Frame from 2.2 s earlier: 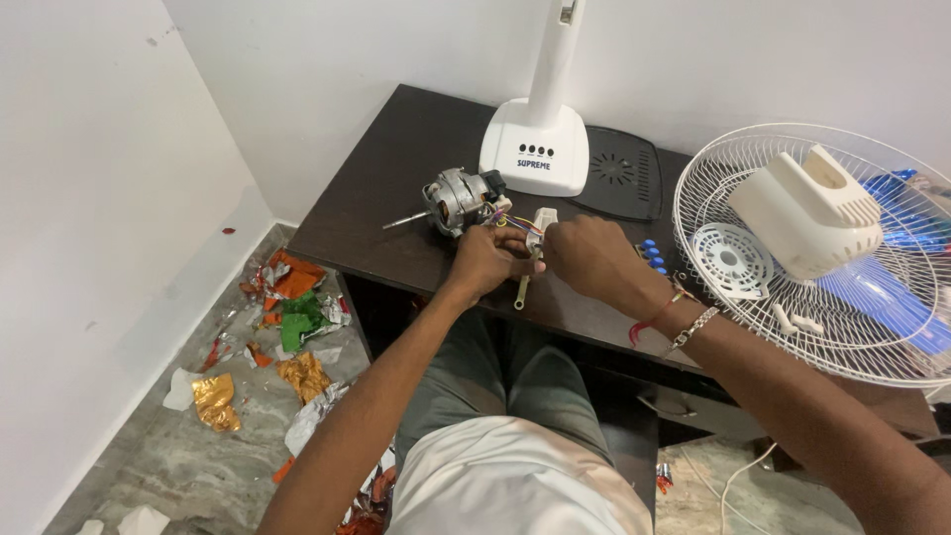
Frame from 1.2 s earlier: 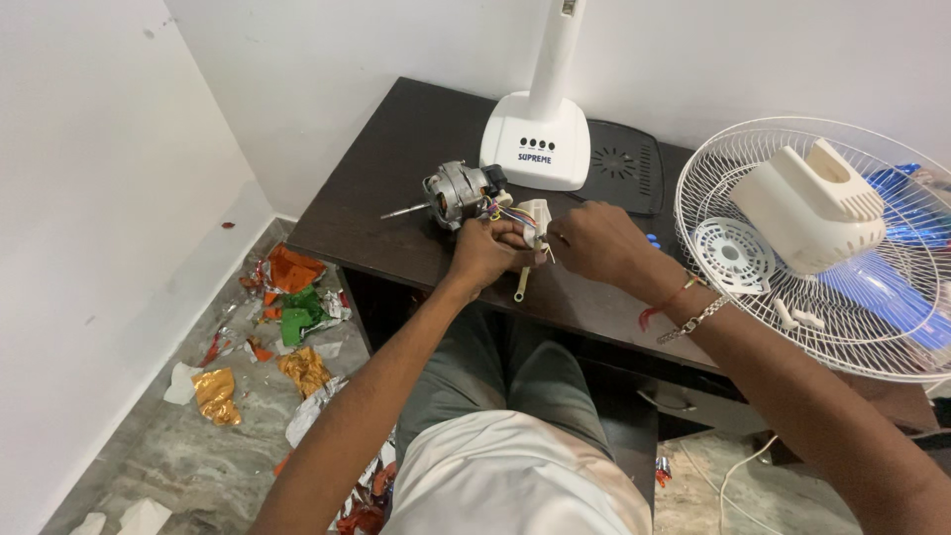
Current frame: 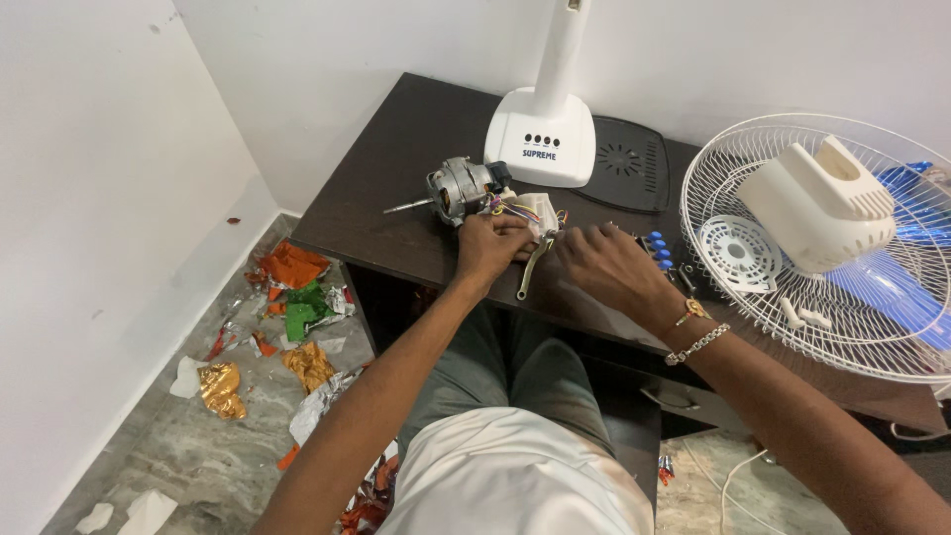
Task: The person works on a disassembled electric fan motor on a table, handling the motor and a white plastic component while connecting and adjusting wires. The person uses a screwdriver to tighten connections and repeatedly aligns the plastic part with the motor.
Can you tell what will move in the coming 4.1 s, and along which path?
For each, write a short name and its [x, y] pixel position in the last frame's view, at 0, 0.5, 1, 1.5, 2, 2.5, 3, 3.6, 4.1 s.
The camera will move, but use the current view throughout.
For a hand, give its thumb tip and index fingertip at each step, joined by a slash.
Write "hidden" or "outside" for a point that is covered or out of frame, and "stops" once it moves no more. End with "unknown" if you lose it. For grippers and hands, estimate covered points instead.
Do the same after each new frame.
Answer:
small screwdriver: [559, 238] [557, 238] [562, 243] [562, 243] [565, 241] [570, 236] [562, 245] [571, 237] [580, 239]
left hand: [530, 231]/[531, 227] [536, 233]/[536, 231] [536, 237]/[531, 232] [534, 238]/[529, 234] [536, 238]/[530, 234] [536, 237]/[532, 232] [534, 234]/[528, 234] [542, 237]/[530, 226] [522, 245]/[553, 218]
right hand: [574, 263]/[575, 246] [564, 267]/[569, 257] [591, 272]/[570, 241] [567, 266]/[573, 257] [570, 263]/[568, 252] [565, 245]/[574, 229] [552, 249]/[558, 247] [575, 240]/[565, 222] [578, 241]/[571, 228]

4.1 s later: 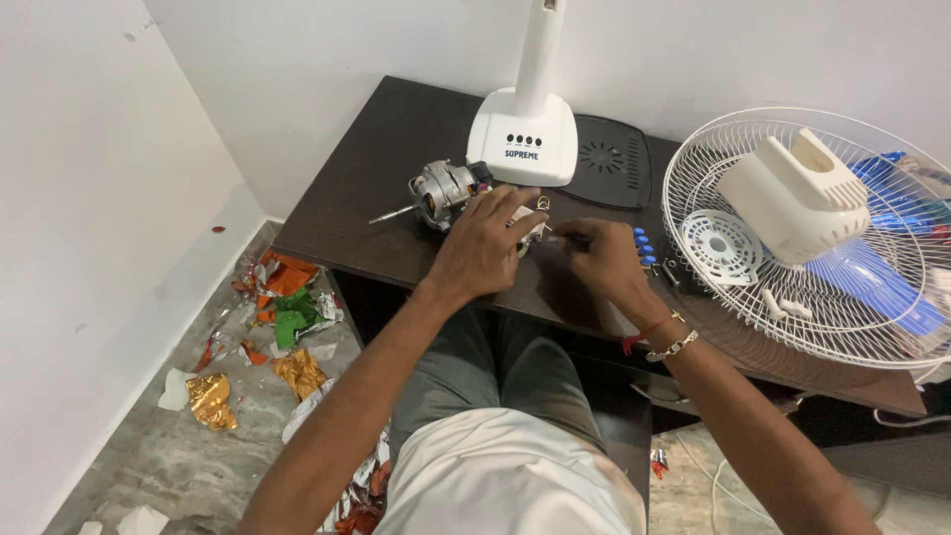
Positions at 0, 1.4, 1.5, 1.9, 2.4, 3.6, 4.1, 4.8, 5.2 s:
left hand: [509, 246]/[538, 217] [531, 242]/[526, 201] [532, 242]/[528, 202] [530, 236]/[520, 196] [529, 233]/[528, 197] [516, 223]/[525, 199] stops
right hand: [564, 240]/[557, 227] [577, 237]/[581, 246] [574, 235]/[578, 245] [572, 238]/[574, 248] [572, 242]/[577, 251] [569, 245]/[578, 255] [581, 250]/[577, 245] [563, 248]/[562, 239] [581, 256]/[559, 232]

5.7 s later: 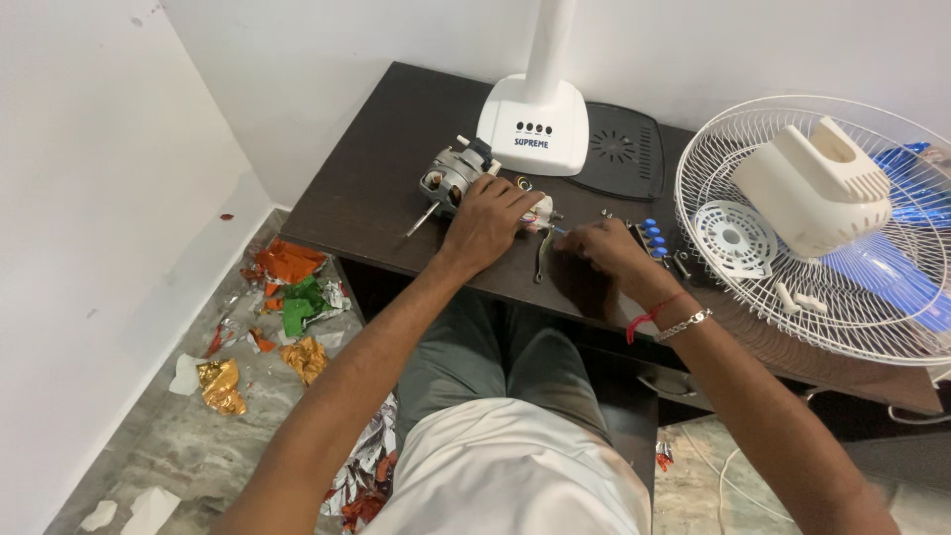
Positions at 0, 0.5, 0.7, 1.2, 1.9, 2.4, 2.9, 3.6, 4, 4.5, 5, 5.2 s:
right hand: [570, 235]/[563, 248] [582, 247]/[577, 232] [585, 249]/[572, 226] [569, 236]/[575, 237] [569, 246]/[584, 232] [569, 251]/[576, 242] [562, 236]/[577, 233] [575, 249]/[579, 236] [564, 234]/[570, 235] [562, 244]/[565, 234] [556, 227]/[578, 231] [563, 242]/[577, 230]

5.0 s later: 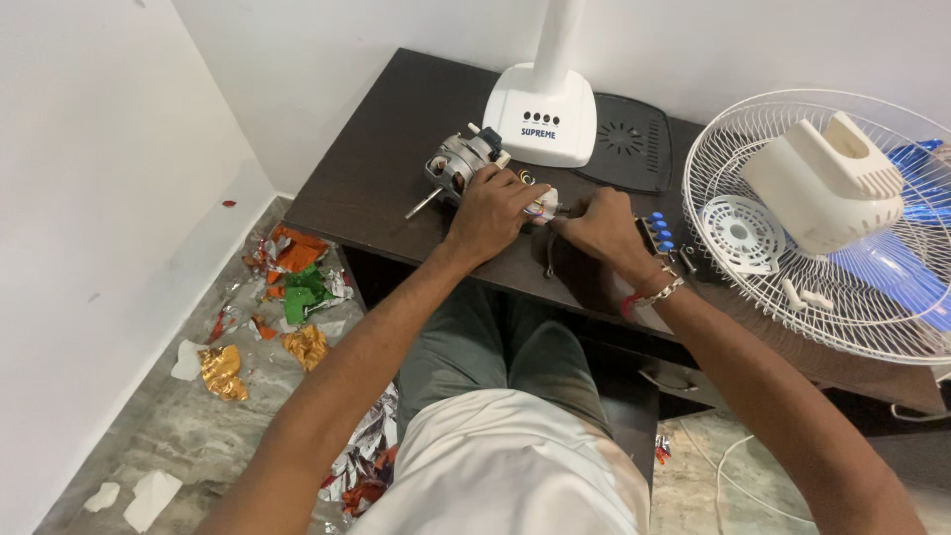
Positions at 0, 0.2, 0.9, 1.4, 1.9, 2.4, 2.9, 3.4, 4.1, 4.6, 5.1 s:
right hand: [561, 221]/[582, 225] [568, 235]/[582, 224] [573, 246]/[575, 234] [581, 235]/[575, 223] [589, 226]/[582, 213] [565, 230]/[567, 222] [574, 231]/[578, 224] [569, 226]/[574, 231] [568, 230]/[581, 219] [587, 243]/[579, 225] [583, 241]/[571, 226]

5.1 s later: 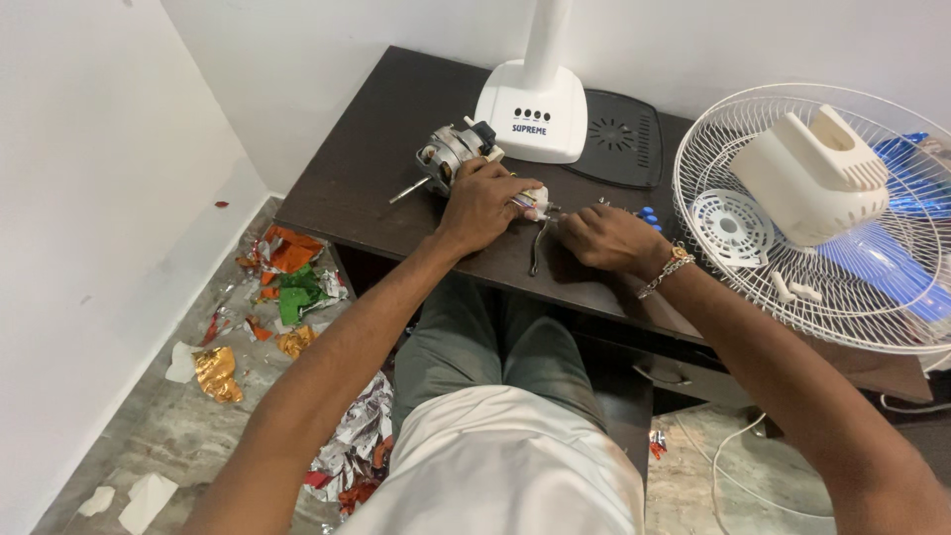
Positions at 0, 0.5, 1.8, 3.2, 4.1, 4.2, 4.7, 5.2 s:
right hand: [576, 236]/[565, 221] [558, 231]/[563, 224] [573, 238]/[565, 219] [578, 232]/[578, 222] [578, 234]/[572, 216] [574, 222]/[573, 215] [570, 236]/[574, 225] [574, 200]/[587, 206]

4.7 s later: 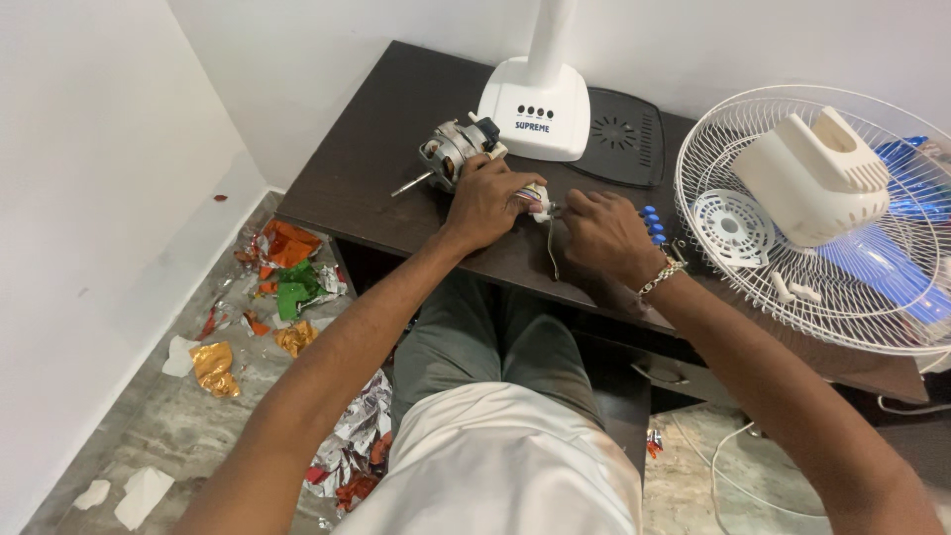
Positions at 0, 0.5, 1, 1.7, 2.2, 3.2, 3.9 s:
right hand: [570, 232]/[575, 221] [574, 197]/[587, 202] [582, 232]/[566, 218] [584, 232]/[570, 212] [583, 230]/[570, 212] [576, 230]/[573, 217] [572, 235]/[573, 224]

